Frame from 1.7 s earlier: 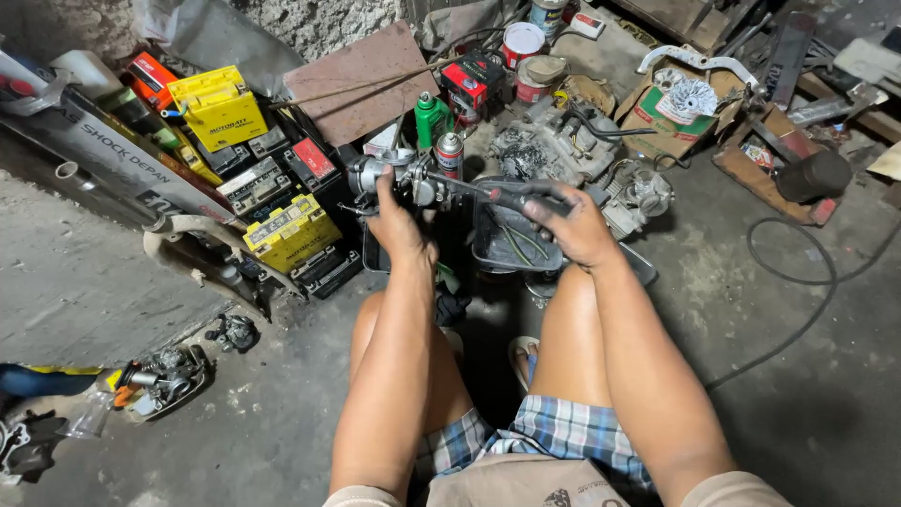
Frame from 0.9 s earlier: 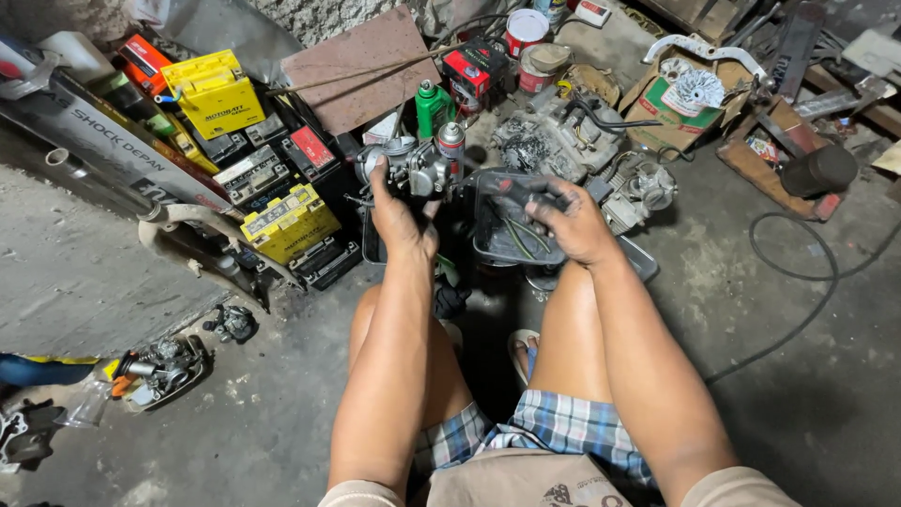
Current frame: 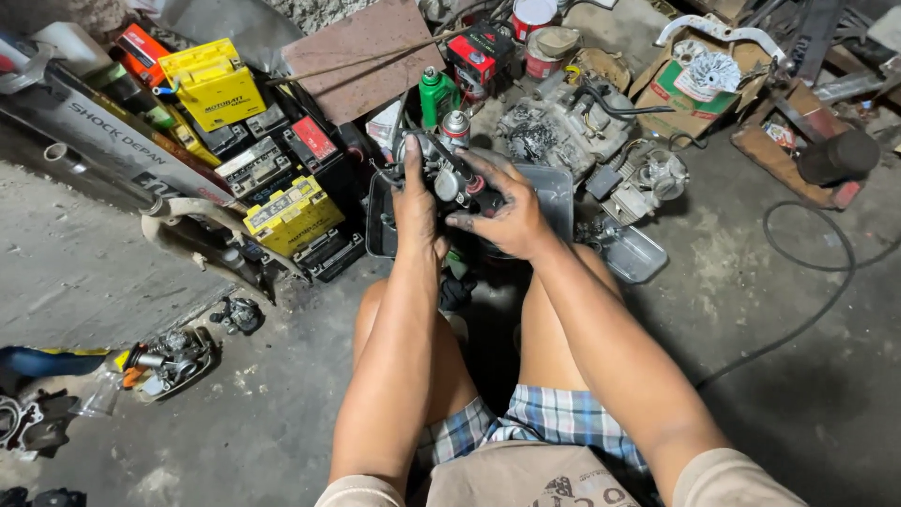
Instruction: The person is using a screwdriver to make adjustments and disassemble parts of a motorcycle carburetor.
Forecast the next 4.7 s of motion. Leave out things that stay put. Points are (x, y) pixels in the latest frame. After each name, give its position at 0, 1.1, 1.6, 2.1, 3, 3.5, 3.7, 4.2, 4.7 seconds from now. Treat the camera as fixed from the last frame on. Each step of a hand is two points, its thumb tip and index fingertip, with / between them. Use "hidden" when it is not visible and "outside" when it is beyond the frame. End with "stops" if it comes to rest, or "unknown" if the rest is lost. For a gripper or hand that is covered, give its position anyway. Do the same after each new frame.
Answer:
silver carburetor body: (434, 169) (450, 163) (432, 172) (413, 168) (412, 164) (411, 166) (414, 165) (421, 168) (422, 168)
screwdriver with black and red handle: (476, 186) (526, 154) (502, 167) (511, 183) (515, 191) (514, 192) (516, 191) stops
silver carburetor float bowl: (448, 184) (495, 169) (470, 178) (445, 175) (448, 168) (447, 174) (449, 174) stops
left hand: (410, 121)/(413, 145) (434, 143)/(413, 142) (415, 154)/(446, 159) (384, 152)/(420, 155) (387, 142)/(419, 148) (397, 147)/(418, 150) (400, 146)/(417, 151) (408, 147)/(427, 159) (407, 149)/(424, 156)
right hand: (449, 219)/(461, 153) (503, 162)/(504, 171) (483, 172)/(485, 185) (523, 202)/(529, 168) (535, 197)/(542, 182) (556, 175)/(551, 183) (559, 180)/(555, 180) (564, 168)/(558, 174) (574, 167)/(562, 175)

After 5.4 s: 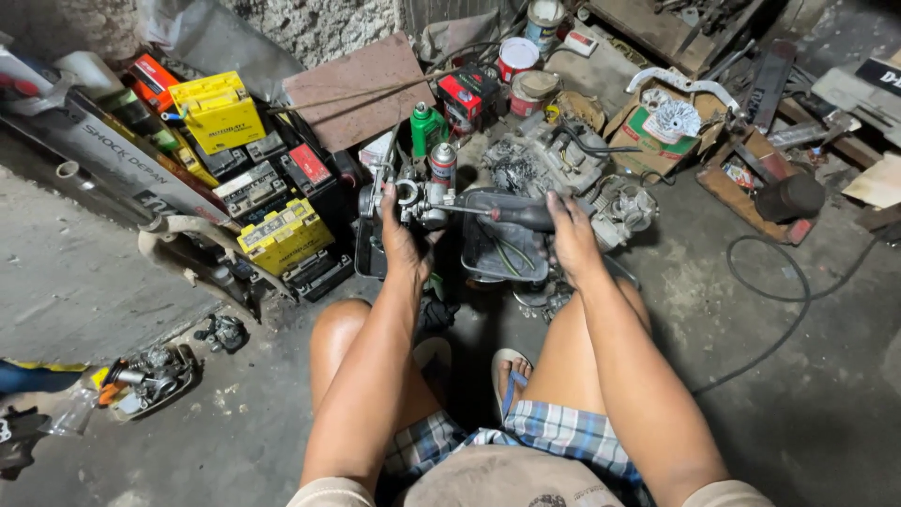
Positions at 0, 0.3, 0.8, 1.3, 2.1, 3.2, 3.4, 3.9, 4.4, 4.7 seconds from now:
right hand: (550, 195)/(541, 201) (543, 200)/(538, 207) (541, 200)/(540, 200) (553, 195)/(541, 207) (536, 206)/(536, 199) (531, 207)/(534, 199) (545, 191)/(538, 197) (532, 205)/(535, 201) (543, 193)/(535, 204) (542, 196)/(535, 203)

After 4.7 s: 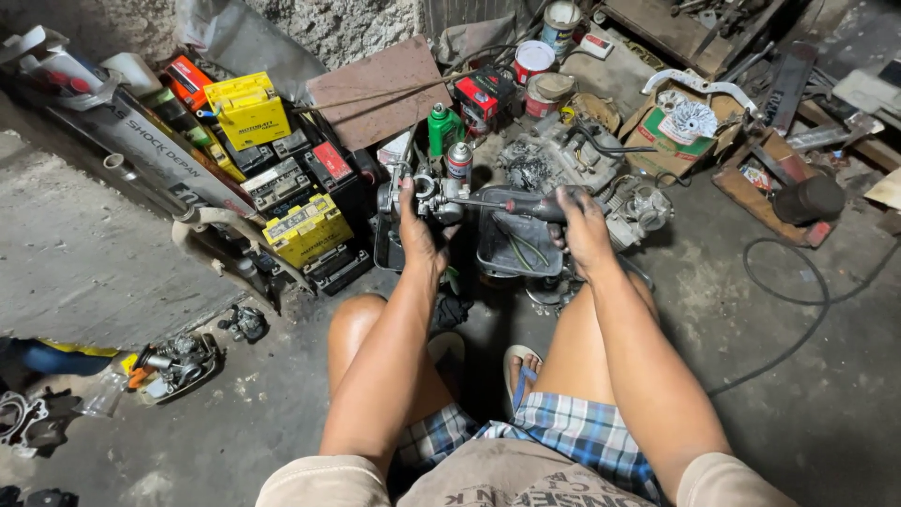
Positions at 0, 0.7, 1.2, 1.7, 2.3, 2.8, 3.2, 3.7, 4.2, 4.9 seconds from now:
right hand: (559, 188)/(551, 196) (554, 192)/(553, 194) (562, 190)/(555, 197) (549, 200)/(552, 192) (555, 194)/(554, 191) (554, 192)/(556, 189) (558, 191)/(550, 194) (544, 201)/(550, 188) (556, 192)/(550, 194) (549, 192)/(547, 194)

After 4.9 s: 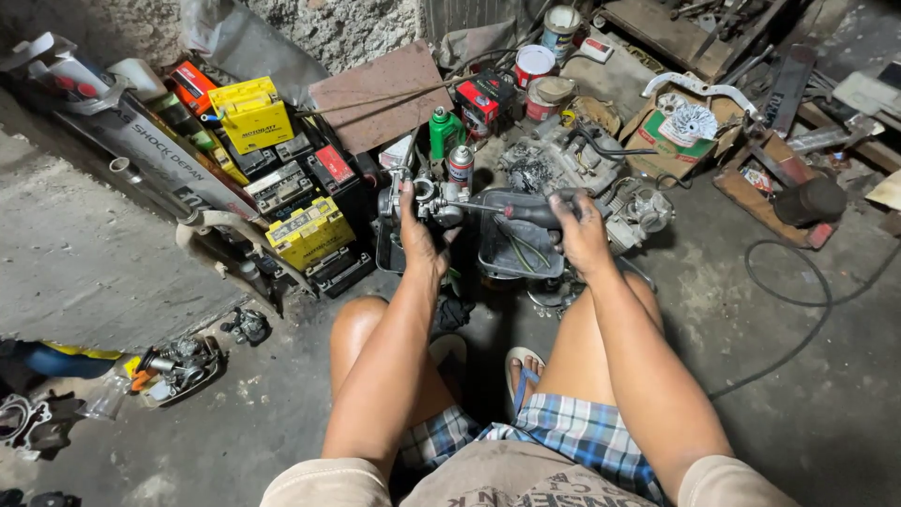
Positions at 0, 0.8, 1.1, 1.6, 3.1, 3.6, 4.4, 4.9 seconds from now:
right hand: (550, 196)/(549, 197) (554, 198)/(553, 203) (559, 197)/(549, 201) (547, 203)/(553, 193) (556, 196)/(549, 199) (563, 195)/(554, 200) (546, 210)/(551, 197) (526, 233)/(528, 220)

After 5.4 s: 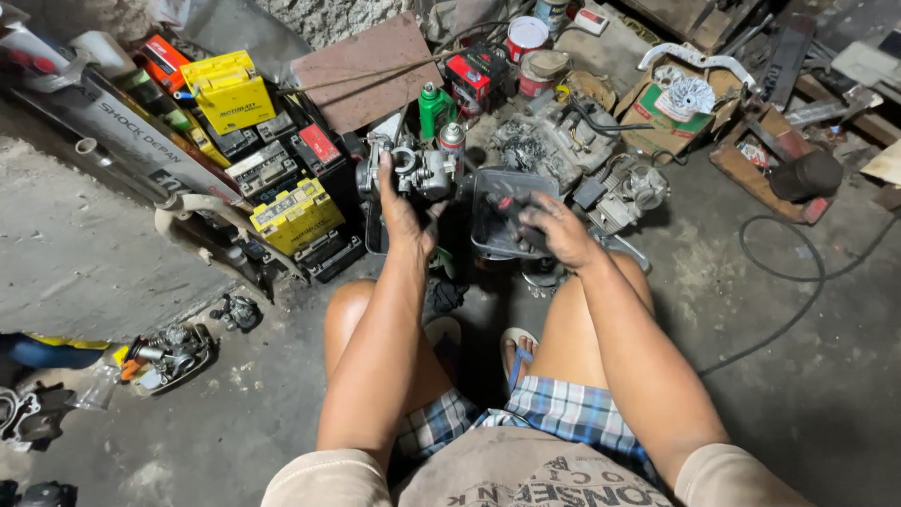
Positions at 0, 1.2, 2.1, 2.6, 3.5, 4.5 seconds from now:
silver carburetor body: (404, 166) (441, 163) (444, 152) stops
screwdriver with black and red handle: (505, 204) (487, 179) (545, 147) (542, 149) (522, 149) (523, 150)
silver carburetor float bowl: (435, 175) hidden (472, 162) stops
left hand: (383, 146)/(410, 152) (440, 148)/(450, 162) (424, 129)/(456, 138) (419, 134)/(456, 144) (424, 131)/(462, 142) (417, 134)/(463, 145)
right hand: (521, 212)/(513, 201) (466, 183)/(478, 172) (523, 160)/(528, 166) (520, 173)/(525, 169) (505, 170)/(505, 159) (503, 164)/(505, 158)

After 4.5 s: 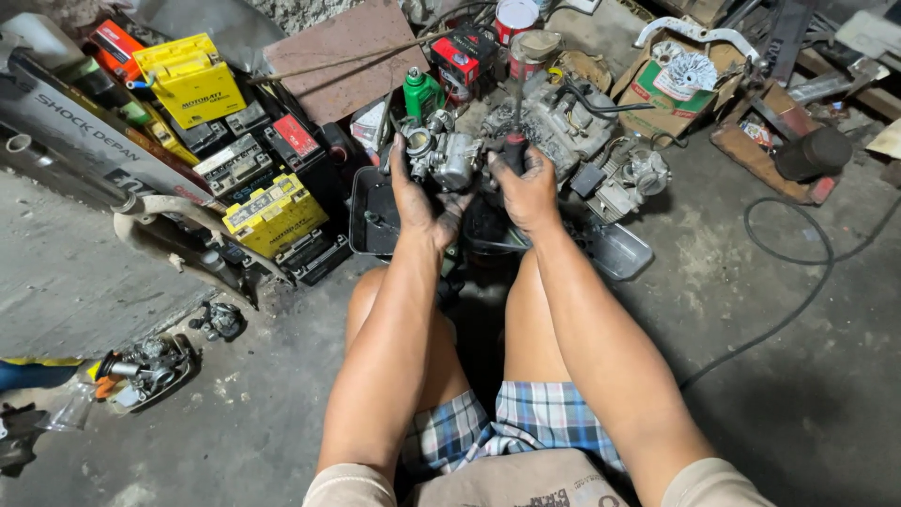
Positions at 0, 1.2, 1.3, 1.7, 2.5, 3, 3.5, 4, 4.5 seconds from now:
silver carburetor body: (422, 146) (429, 148) (429, 148) (435, 151) (415, 150) (403, 149) stops
screwdriver with black and red handle: (514, 139) (519, 145) (528, 141) (543, 139) hidden hidden (519, 149) (523, 139) (526, 138)
silver carburetor float bowl: (459, 161) (488, 155) (496, 150) (507, 145) hidden hidden hidden hidden hidden
left hand: (395, 125)/(448, 135) (400, 127)/(450, 136) (395, 122)/(453, 132) (392, 131)/(453, 135) (367, 160)/(444, 137) (356, 163)/(436, 137) stops
right hand: (493, 155)/(495, 149) (482, 159)/(497, 130) (498, 149)/(507, 125) (544, 136)/(527, 150) (495, 204)/(500, 192) (505, 207)/(508, 181) (505, 161)/(514, 162) (520, 149)/(523, 143) (526, 149)/(523, 144)

